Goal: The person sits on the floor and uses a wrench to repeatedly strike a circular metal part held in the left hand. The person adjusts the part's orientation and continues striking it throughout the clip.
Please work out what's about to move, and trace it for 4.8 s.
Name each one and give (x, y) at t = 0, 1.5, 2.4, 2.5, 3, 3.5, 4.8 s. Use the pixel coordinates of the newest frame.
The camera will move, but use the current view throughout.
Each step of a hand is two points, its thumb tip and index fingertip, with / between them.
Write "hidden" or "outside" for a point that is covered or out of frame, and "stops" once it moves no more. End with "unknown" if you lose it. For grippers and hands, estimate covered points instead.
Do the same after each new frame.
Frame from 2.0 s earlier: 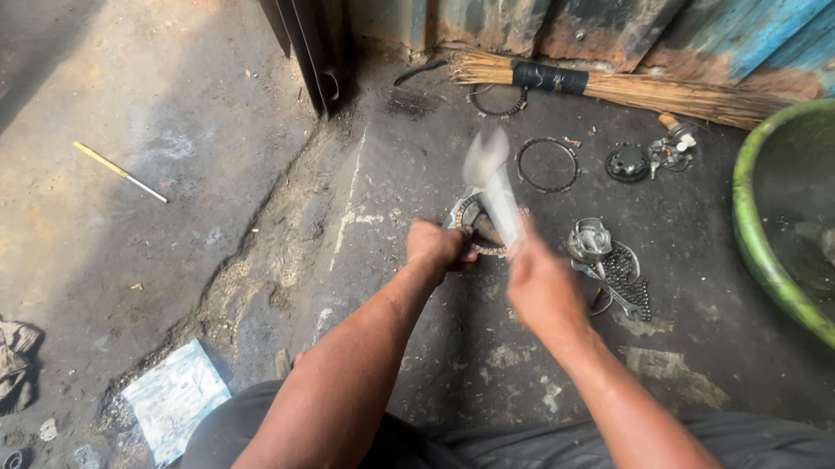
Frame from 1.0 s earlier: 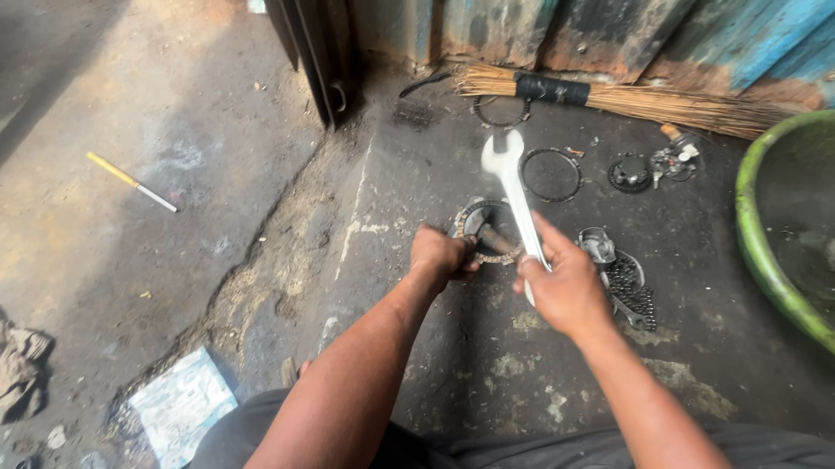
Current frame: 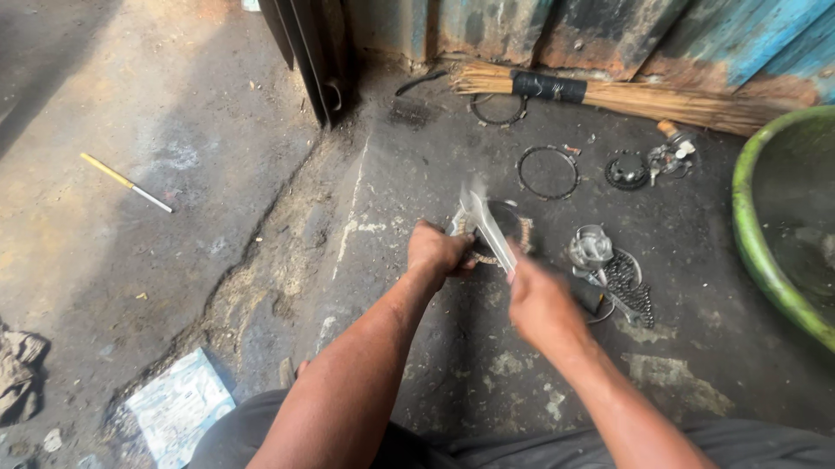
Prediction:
large silver open-end wrench: (496, 240) (492, 238) (490, 238) (488, 237) (500, 220) (493, 247) (516, 194)
right hand: (513, 270)/(507, 229) (504, 270)/(504, 227) (504, 265)/(499, 233) (505, 266)/(500, 235) (513, 254)/(514, 218) (505, 276)/(501, 237) (525, 244)/(533, 206)

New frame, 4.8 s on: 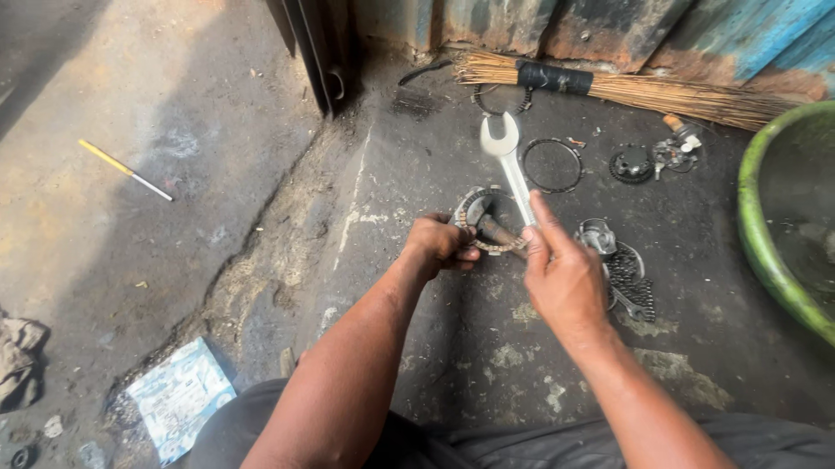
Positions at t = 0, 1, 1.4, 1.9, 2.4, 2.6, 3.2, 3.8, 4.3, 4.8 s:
large silver open-end wrench: (519, 186) (494, 235) (494, 234) (505, 215) (508, 214) (509, 220) (502, 225) (500, 210) (498, 230) (517, 187)
left hand: (473, 231)/(459, 224) (472, 233)/(452, 222) (470, 231)/(455, 225) (468, 231)/(455, 224) (465, 236)/(440, 228) (464, 229)/(445, 216) (466, 229)/(447, 217) stops
right hand: (528, 237)/(536, 199) (504, 259)/(501, 225) (512, 266)/(511, 234) (528, 253)/(528, 215) (519, 241)/(521, 207) (523, 250)/(526, 209) (523, 257)/(522, 224) (517, 253)/(515, 230) (513, 263)/(512, 228) (525, 237)/(535, 196)

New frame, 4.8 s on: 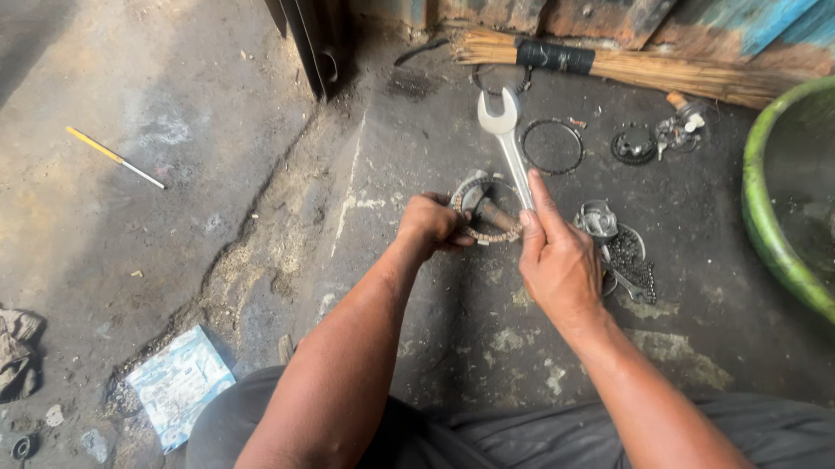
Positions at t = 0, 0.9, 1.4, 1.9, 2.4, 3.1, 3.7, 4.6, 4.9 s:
large silver open-end wrench: (517, 169) (497, 207) (504, 184) (498, 211) (515, 173) (494, 209) (546, 222) (527, 215) (528, 210)
clutch plate ring with tan pads: (487, 210) (491, 210) (487, 209) (491, 209) (486, 208) (489, 211) (474, 155) (511, 195) (493, 206)
left hand: (466, 215)/(450, 206) (468, 214)/(451, 205) (467, 214)/(449, 203) (469, 213)/(452, 206) (468, 214)/(453, 204) (467, 216)/(451, 205) (435, 165)/(434, 152) (478, 197)/(480, 177) (446, 157)/(452, 187)
right hand: (525, 221)/(535, 178) (511, 244)/(516, 205) (518, 227)/(529, 187) (512, 247)/(515, 207) (522, 218)/(534, 174) (510, 241)/(506, 205) (512, 241)/(549, 216) (532, 220)/(533, 203) (519, 227)/(516, 208)

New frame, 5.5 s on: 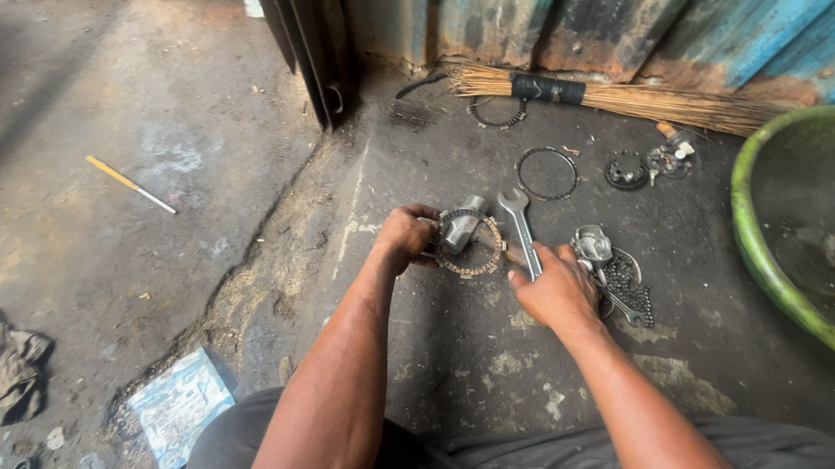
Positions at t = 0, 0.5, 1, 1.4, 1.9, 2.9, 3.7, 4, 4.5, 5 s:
large silver open-end wrench: (527, 245) (526, 246) (548, 236) (502, 236) (503, 226) (502, 213) (496, 229) (538, 202) (512, 205) (497, 238)
clutch plate ring with tan pads: (468, 242) (466, 239) (470, 234) (475, 233) (484, 236) stops
left hand: (436, 226)/(439, 219) (435, 236)/(433, 233) (448, 241)/(432, 220) (455, 242)/(448, 225) (467, 241)/(453, 228) stops
right hand: (512, 277)/(538, 241) (534, 285)/(545, 242) (541, 246)/(535, 248) (516, 278)/(516, 241) (525, 271)/(521, 231) (514, 253)/(524, 216) (518, 271)/(521, 234) (540, 245)/(547, 205) (529, 249)/(530, 212) (519, 273)/(517, 245)

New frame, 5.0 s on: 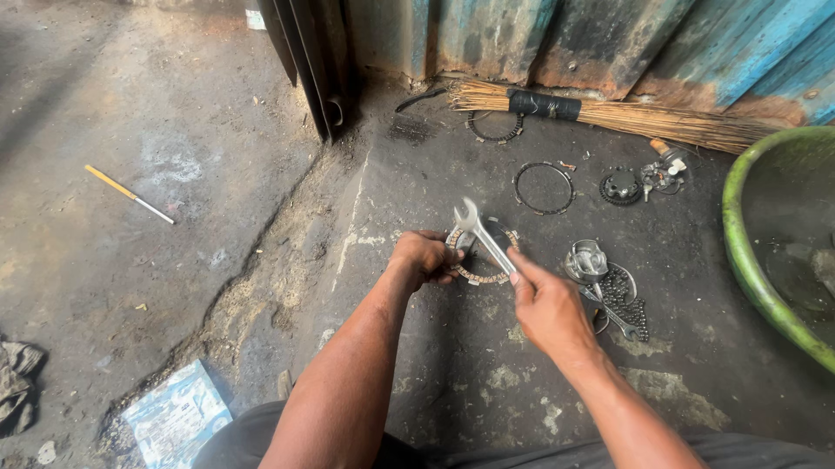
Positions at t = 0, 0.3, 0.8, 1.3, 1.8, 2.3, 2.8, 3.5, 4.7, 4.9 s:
large silver open-end wrench: (494, 250) (493, 253) (506, 219) (490, 243) (494, 236) (491, 240) (491, 242) (492, 243) (548, 216) (572, 229)
left hand: (461, 255)/(452, 242) (463, 253)/(453, 240) (463, 252)/(452, 240) (464, 253)/(454, 241) (465, 251)/(456, 242) (465, 251)/(455, 241) (466, 249)/(454, 241) (463, 253)/(457, 242) (464, 251)/(451, 237) (468, 246)/(465, 228)
right hand: (517, 285)/(514, 257) (513, 286)/(509, 255) (523, 259)/(523, 229) (520, 284)/(511, 257) (515, 269)/(512, 239) (515, 283)/(509, 253) (512, 272)/(514, 238) (514, 278)/(511, 253) (527, 266)/(547, 245) (533, 250)/(544, 267)

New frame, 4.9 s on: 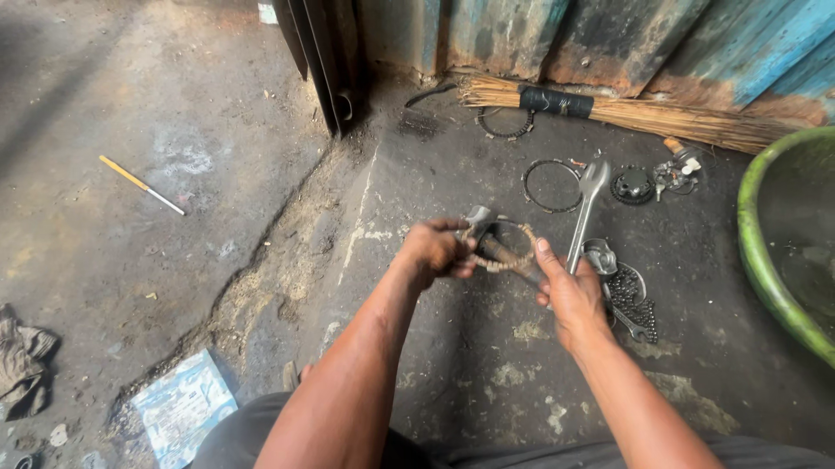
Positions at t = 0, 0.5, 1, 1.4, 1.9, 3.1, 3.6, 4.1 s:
large silver open-end wrench: (581, 228) (553, 219) (558, 221) (541, 219) (501, 252) (497, 252) (500, 232) (517, 204)
left hand: (475, 244)/(472, 225) (467, 241)/(466, 240) (468, 237)/(464, 238) (453, 244)/(452, 249) (465, 243)/(448, 249) (464, 248)/(455, 239) stops
right hand: (541, 248)/(552, 265) (522, 264)/(533, 260) (524, 261)/(535, 257) (525, 252)/(535, 258) (517, 290)/(519, 277) (514, 281)/(516, 254) (522, 269)/(518, 235) (527, 264)/(533, 225)

